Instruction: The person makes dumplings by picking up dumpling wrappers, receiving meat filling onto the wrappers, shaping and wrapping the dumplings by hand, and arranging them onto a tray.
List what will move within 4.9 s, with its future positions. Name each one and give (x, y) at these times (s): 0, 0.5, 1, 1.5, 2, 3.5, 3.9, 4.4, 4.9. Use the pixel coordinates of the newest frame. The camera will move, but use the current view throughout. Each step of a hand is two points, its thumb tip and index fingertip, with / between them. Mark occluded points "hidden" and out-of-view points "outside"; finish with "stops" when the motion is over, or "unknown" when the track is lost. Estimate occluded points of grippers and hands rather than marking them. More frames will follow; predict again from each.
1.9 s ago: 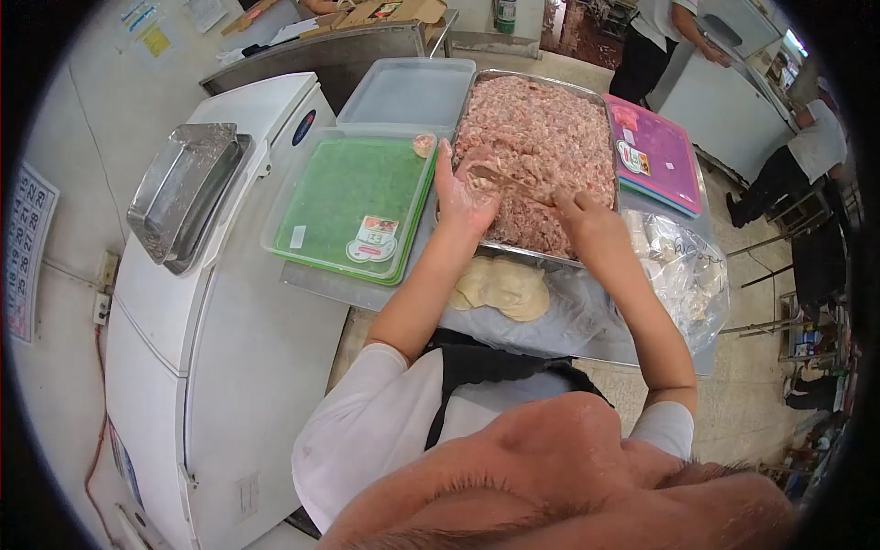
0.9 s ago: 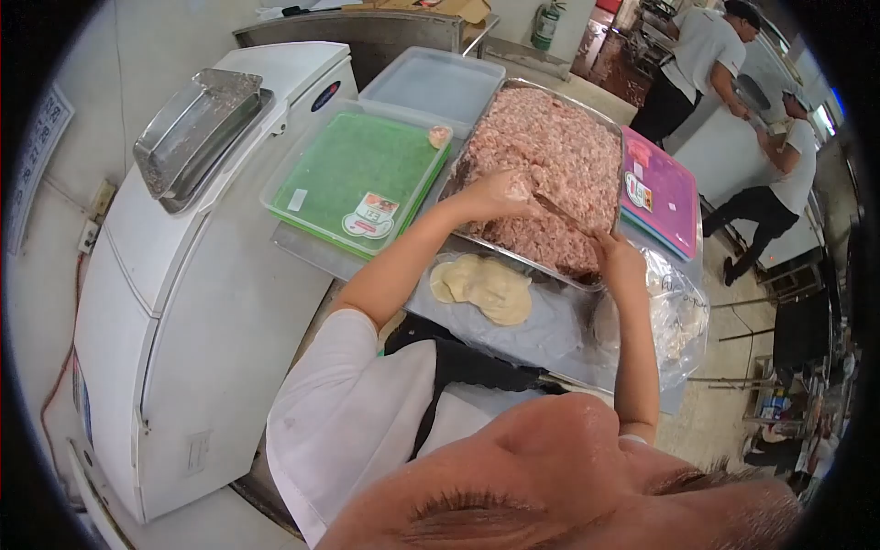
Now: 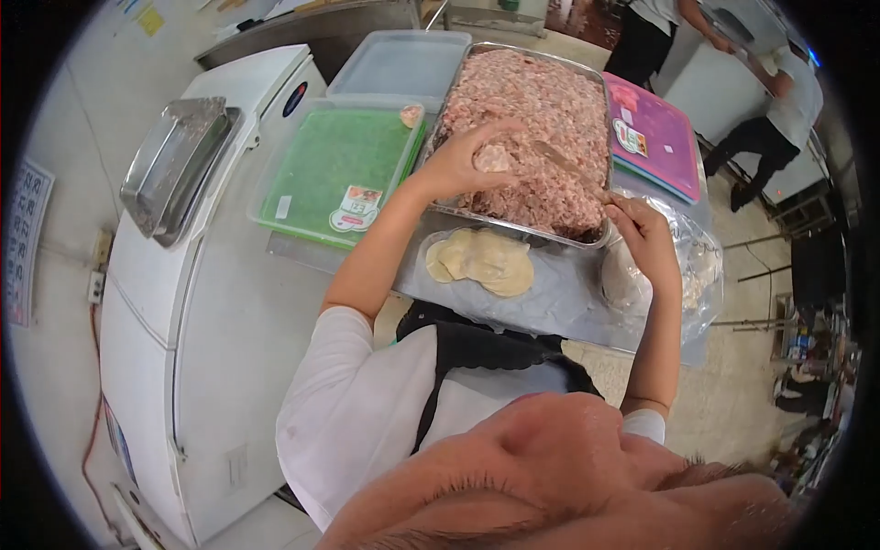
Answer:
wooden spatula: (571, 169) (533, 171) (552, 147) (548, 157) (540, 163) (538, 173) (538, 174) (538, 162) (538, 162)
meat dumpling: (492, 158) (482, 159) (352, 116) (393, 115) stops
dumpling wrapper / meat dumpling: hidden hidden hidden hidden hidden (482, 243) (476, 178) (468, 154) (452, 154)
left hand: (519, 179)/(518, 147) (498, 181)/(489, 155) (362, 133)/(353, 112) (398, 116)/(386, 80) (399, 132)/(406, 92) (482, 243)/(483, 235) (475, 163)/(477, 160) (457, 148)/(459, 134) (443, 135)/(452, 135)
right hand: (607, 211)/(605, 202) (580, 200)/(578, 186) (579, 182)/(580, 172) (578, 188)/(578, 178) (566, 189)/(575, 186) (561, 197)/(574, 196) (562, 197)/(576, 197) (569, 191)/(575, 191) (569, 191)/(574, 190)

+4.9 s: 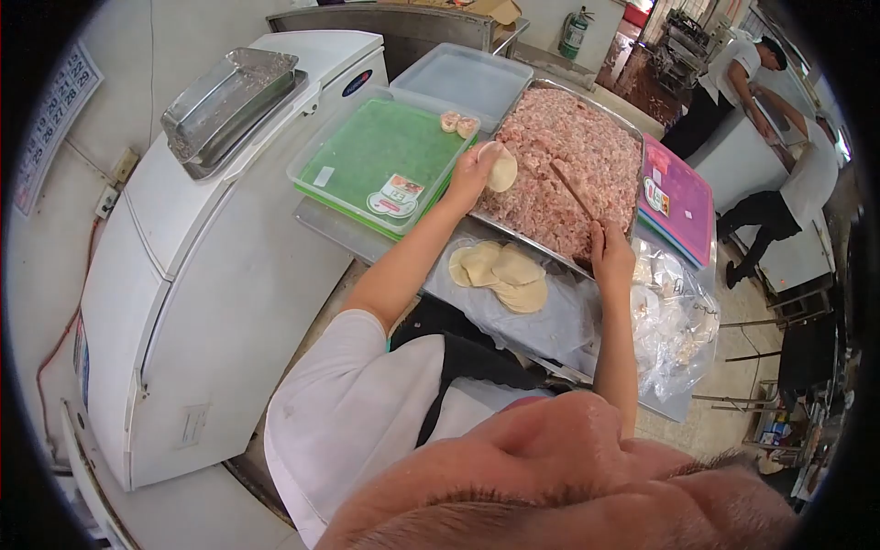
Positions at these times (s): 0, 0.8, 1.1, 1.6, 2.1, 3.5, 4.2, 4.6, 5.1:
wooden spatula: (575, 194) (560, 205) (561, 207) (562, 205) (562, 204) (566, 203) (560, 205) stops
left hand: (498, 149)/(504, 151) (506, 150)/(508, 144) (502, 152)/(506, 149) (499, 150)/(507, 148) (502, 151)/(510, 150) (484, 140)/(492, 138) (487, 143)/(496, 140) (493, 148)/(501, 150) (495, 146)/(502, 145)

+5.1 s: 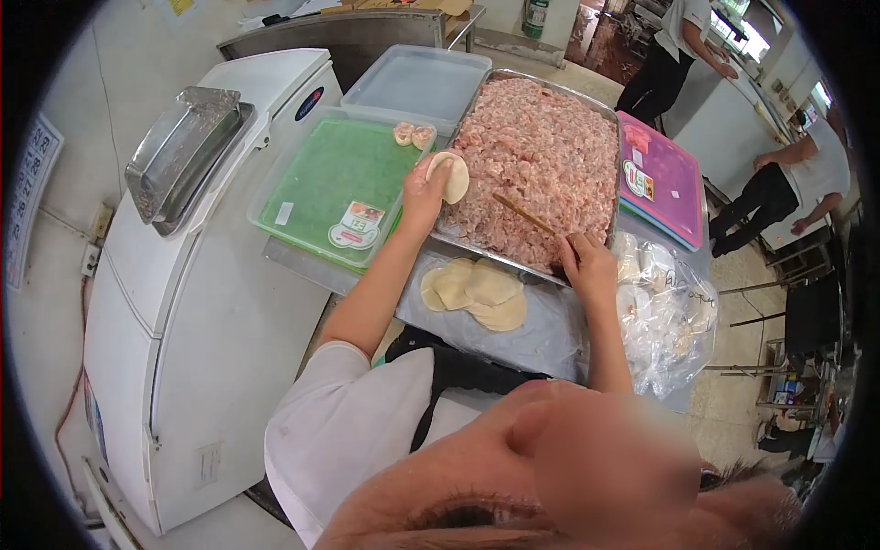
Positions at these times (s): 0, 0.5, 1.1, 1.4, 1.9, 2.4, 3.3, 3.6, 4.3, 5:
wooden spatula: (528, 216) (535, 207) (542, 204) (577, 111) hidden hidden hidden (515, 247) (549, 223) (522, 214)
dumpling wrapper / meat dumpling: (450, 177) (455, 174) (452, 175) (443, 169) (437, 164) (436, 163) (447, 170) (450, 171) (513, 208) (484, 190)
left hand: (449, 161)/(458, 158) (449, 160)/(456, 160) (447, 158)/(455, 155) (438, 157)/(444, 151) (433, 158)/(433, 142) (433, 161)/(434, 141) (443, 163)/(451, 157) (446, 160)/(456, 156) (478, 170)/(510, 169) (450, 151)/(490, 158)
right hand: (562, 239)/(573, 245) (568, 234)/(574, 238) (572, 233)/(577, 236) (601, 138)/(615, 147) (556, 262)/(560, 263) (541, 262)/(549, 262) (525, 252)/(543, 256) (551, 242)/(565, 259) (570, 241)/(569, 235) (562, 253)/(565, 238)

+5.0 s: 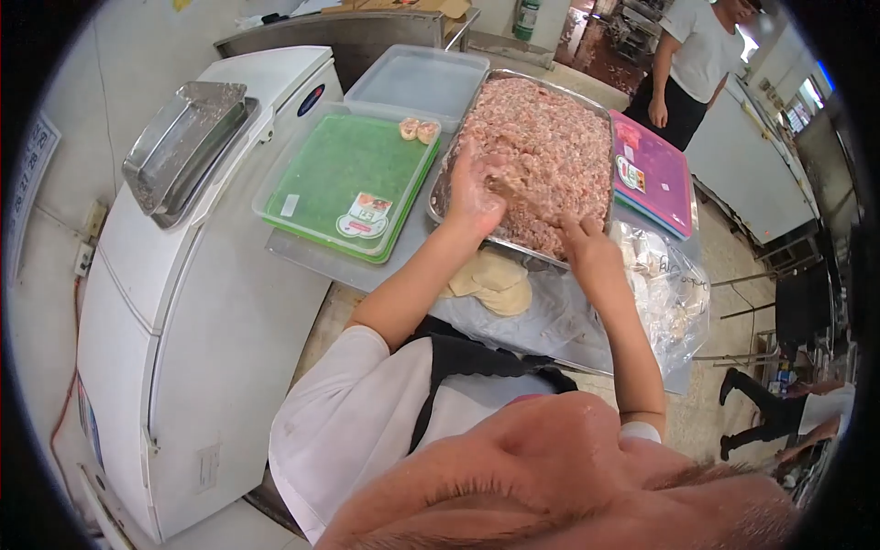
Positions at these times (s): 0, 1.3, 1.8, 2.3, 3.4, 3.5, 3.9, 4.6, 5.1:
wooden spatula: (529, 199) (574, 209) (562, 207) (557, 218) (540, 202) (547, 195) (559, 184) (550, 192) (560, 194)
dumpling wrapper / meat dumpling: (492, 179) (517, 191) (514, 193) (521, 204) (513, 185) (496, 177) (381, 132) (393, 126) (393, 124)
left hand: (461, 141)/(497, 149) (533, 215)/(536, 190) (526, 210)/(519, 187) (534, 228)/(534, 207) (531, 212)/(533, 183) (515, 201)/(510, 166) (382, 148)/(379, 123) (399, 133)/(395, 96) (475, 289)/(482, 266)
right hand: (568, 235)/(569, 222) (604, 244)/(599, 237) (590, 237)/(592, 226) (594, 247)/(598, 240) (581, 238)/(581, 224) (583, 225)/(584, 213) (585, 218)/(586, 210) (576, 220)/(579, 213) (576, 223)/(582, 218)

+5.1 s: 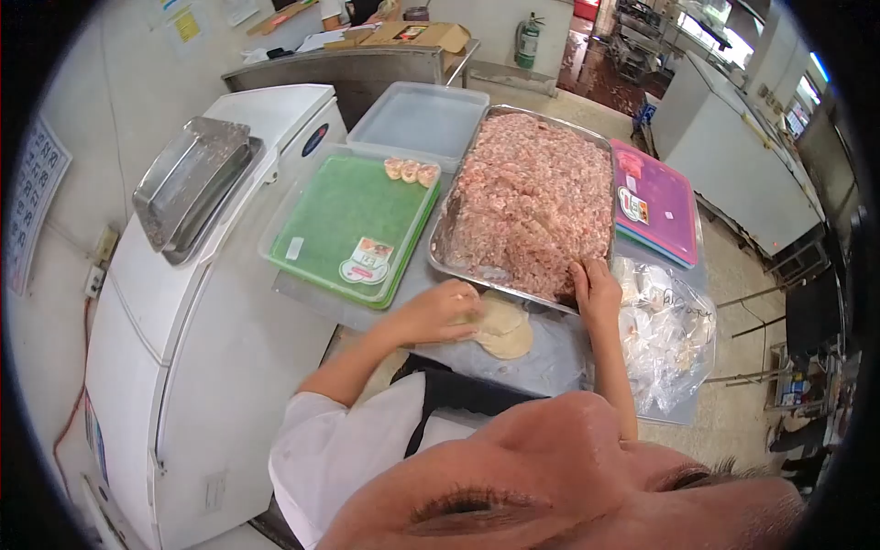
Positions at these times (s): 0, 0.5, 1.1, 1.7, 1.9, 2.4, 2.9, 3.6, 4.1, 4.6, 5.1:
wooden spatula: (558, 236) (555, 259) hidden hidden hidden (477, 269) (493, 220) (549, 239) (565, 232) (543, 252) (590, 240)
dumpling wrapper / meat dumpling: hidden (469, 312) (484, 311) (458, 313) (456, 314) (453, 318) (420, 228) (524, 213) (510, 190) (511, 242) (510, 223)
left hand: (473, 336)/(480, 313) (471, 334)/(482, 310) (467, 312)/(465, 296) (456, 303)/(461, 293) (452, 301)/(469, 293) (456, 317)/(466, 315) (414, 222)/(424, 212) (481, 176)/(528, 175) (519, 208)/(516, 168) (520, 255)/(536, 232) (526, 255)/(533, 206)
right hand: (575, 266)/(581, 259) (592, 271)/(599, 271) (560, 292)/(566, 295) (521, 287)/(532, 292) (506, 261)/(523, 266) (500, 281)/(511, 282) (510, 230)/(519, 243) (582, 274)/(584, 261) (595, 256)/(592, 258) (579, 279)/(576, 271) (613, 279)/(613, 270)

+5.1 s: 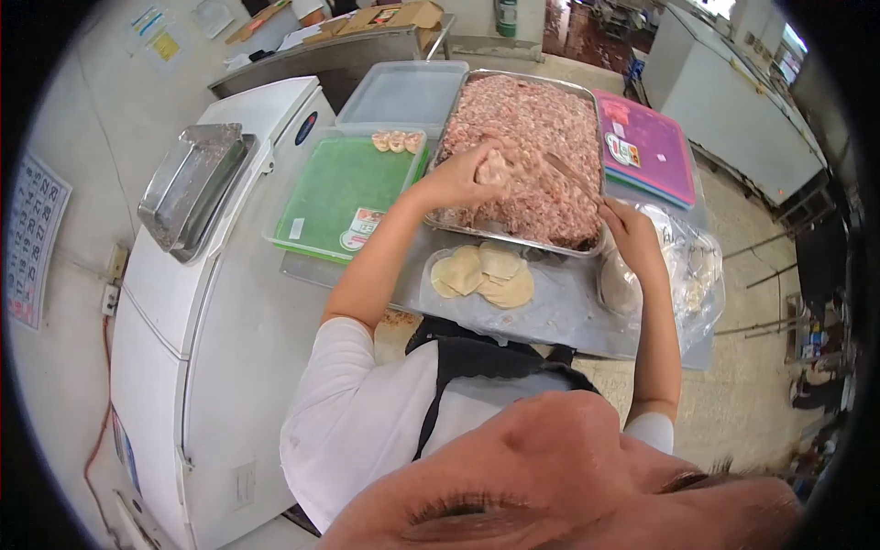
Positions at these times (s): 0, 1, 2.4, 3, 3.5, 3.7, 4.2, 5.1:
wooden spatula: (575, 179) (540, 201) (544, 197) (564, 193) (552, 174) (536, 190) (521, 178) (577, 169)
dumpling wrapper / meat dumpling: (491, 169) (511, 180) (505, 179) (491, 182) (489, 177) (495, 178) (484, 166) (367, 140)
left hand: (510, 196)/(511, 150) (524, 207)/(527, 185) (522, 205)/(520, 171) (508, 204)/(512, 171) (508, 196)/(509, 166) (514, 200)/(503, 175) (505, 185)/(502, 161) (371, 146)/(358, 113)
right hand: (604, 215)/(603, 207) (570, 229)/(567, 218) (578, 228)/(576, 219) (595, 211)/(598, 199) (590, 208)/(587, 200) (584, 211)/(583, 199) (562, 211)/(561, 198) (584, 203)/(573, 206)

